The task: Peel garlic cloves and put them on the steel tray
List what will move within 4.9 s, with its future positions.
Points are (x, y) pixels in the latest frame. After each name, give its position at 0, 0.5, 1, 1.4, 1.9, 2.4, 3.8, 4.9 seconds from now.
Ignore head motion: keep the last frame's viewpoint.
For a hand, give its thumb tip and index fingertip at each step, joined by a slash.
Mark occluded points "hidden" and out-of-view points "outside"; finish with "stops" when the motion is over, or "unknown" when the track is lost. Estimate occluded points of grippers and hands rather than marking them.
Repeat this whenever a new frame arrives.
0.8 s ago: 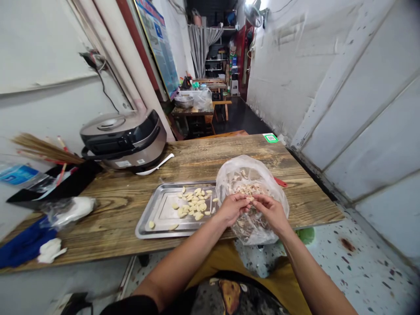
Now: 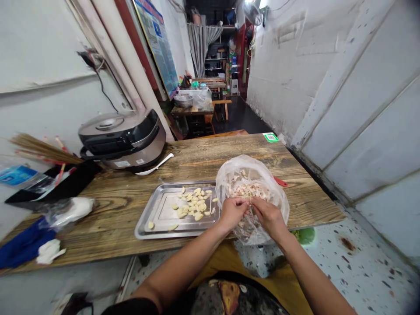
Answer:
garlic clove: (249, 201) (252, 201) (250, 204) (251, 204) (258, 198) stops
left hand: (250, 202)/(251, 206) (252, 203)/(253, 208) (249, 208)/(251, 211) (251, 206)/(249, 208) (250, 205)/(248, 209) (254, 199)/(257, 201) (260, 199)/(262, 197) (256, 201)/(256, 199)
right hand: (255, 207)/(248, 201) (256, 207)/(251, 201) (255, 211)/(249, 205) (256, 210)/(250, 203) (261, 199)/(259, 196) (260, 201)/(255, 196) (260, 199)/(256, 192) (260, 200)/(257, 199)

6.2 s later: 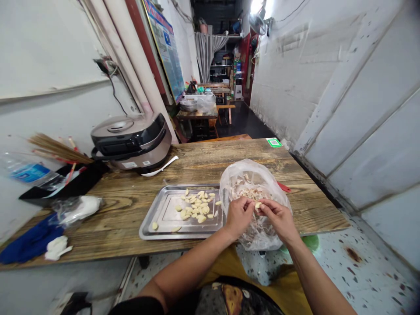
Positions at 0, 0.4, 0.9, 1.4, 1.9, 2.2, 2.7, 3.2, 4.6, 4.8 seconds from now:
garlic clove: (258, 206) (260, 205) (259, 207) (258, 204) (267, 202) (266, 203) (263, 207) (263, 207) hidden hidden
left hand: (253, 203)/(256, 207) (253, 202)/(255, 205) (255, 203)/(258, 204) (256, 202)/(258, 204) (253, 199)/(252, 204) (254, 204)/(262, 199) (260, 209)/(265, 212) (253, 202)/(256, 205) (198, 201)/(202, 199) (220, 203)/(223, 203)
right hand: (261, 205)/(258, 200) (264, 206)/(259, 201) (261, 207)/(257, 206) (259, 209)/(257, 198) (267, 204)/(261, 206) (268, 206)/(262, 209) (263, 211)/(261, 219) (264, 212)/(258, 215) (265, 201)/(260, 202) (265, 202)/(262, 204)

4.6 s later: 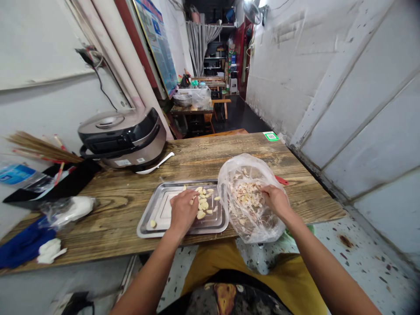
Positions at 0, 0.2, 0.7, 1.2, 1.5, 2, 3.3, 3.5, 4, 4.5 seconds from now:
garlic clove: hidden hidden hidden (251, 196) (252, 196) (254, 197) (258, 197) (258, 197) (260, 200) (260, 200)
left hand: (196, 197)/(200, 195) (218, 198)/(221, 198) (241, 204)/(244, 206) (249, 199)/(253, 200) (253, 196)/(255, 197) (253, 196)/(253, 196) (258, 199)/(262, 194) (259, 199)/(262, 196) (260, 207)/(264, 201) (258, 206)/(264, 203)
right hand: (264, 195)/(258, 195) (263, 196)/(260, 198) (257, 202)/(256, 203) (254, 199)/(252, 198) (255, 199)/(255, 197) (258, 200)/(256, 195) (260, 199)/(257, 195) (261, 198)/(258, 196) (261, 202)/(259, 203) (259, 202)/(259, 204)

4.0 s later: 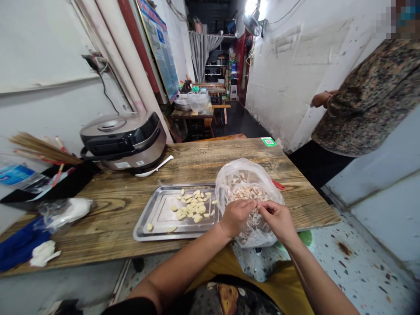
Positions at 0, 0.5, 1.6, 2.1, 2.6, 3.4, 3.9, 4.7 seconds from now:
left hand: (256, 210)/(260, 205) (255, 210)/(261, 207) (253, 204)/(258, 202) (254, 207)/(259, 205) (256, 207)/(260, 203) (253, 199)/(254, 199) (253, 201)/(254, 203) (247, 200)/(250, 202)
right hand: (257, 206)/(255, 207) (256, 205)/(256, 208) (258, 202)/(252, 201) (259, 206)/(254, 206) (261, 205)/(257, 205) (257, 202)/(253, 198) stops

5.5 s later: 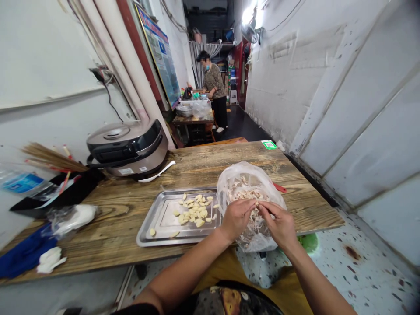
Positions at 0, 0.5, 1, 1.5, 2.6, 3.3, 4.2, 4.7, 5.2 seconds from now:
left hand: (255, 207)/(262, 202) (255, 212)/(263, 206) (255, 204)/(254, 204) (258, 208)/(257, 204) (252, 203)/(255, 206) (250, 203)/(252, 207) (257, 207)/(261, 205) (258, 193)/(255, 201) outside
right hand: (262, 208)/(256, 203) (260, 210)/(257, 211) (261, 207)/(261, 213) (256, 208)/(253, 204) (259, 207)/(257, 201) (255, 210)/(254, 205) (260, 205)/(258, 210) (260, 199)/(258, 208) outside

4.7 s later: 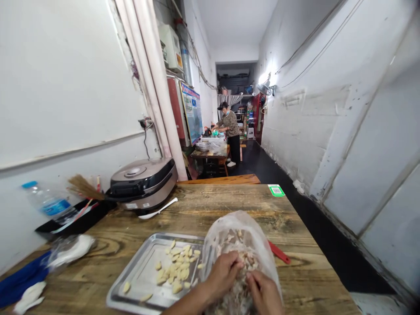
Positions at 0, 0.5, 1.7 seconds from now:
left hand: (245, 262)/(241, 272) outside outside
right hand: (245, 273)/(244, 284) outside outside

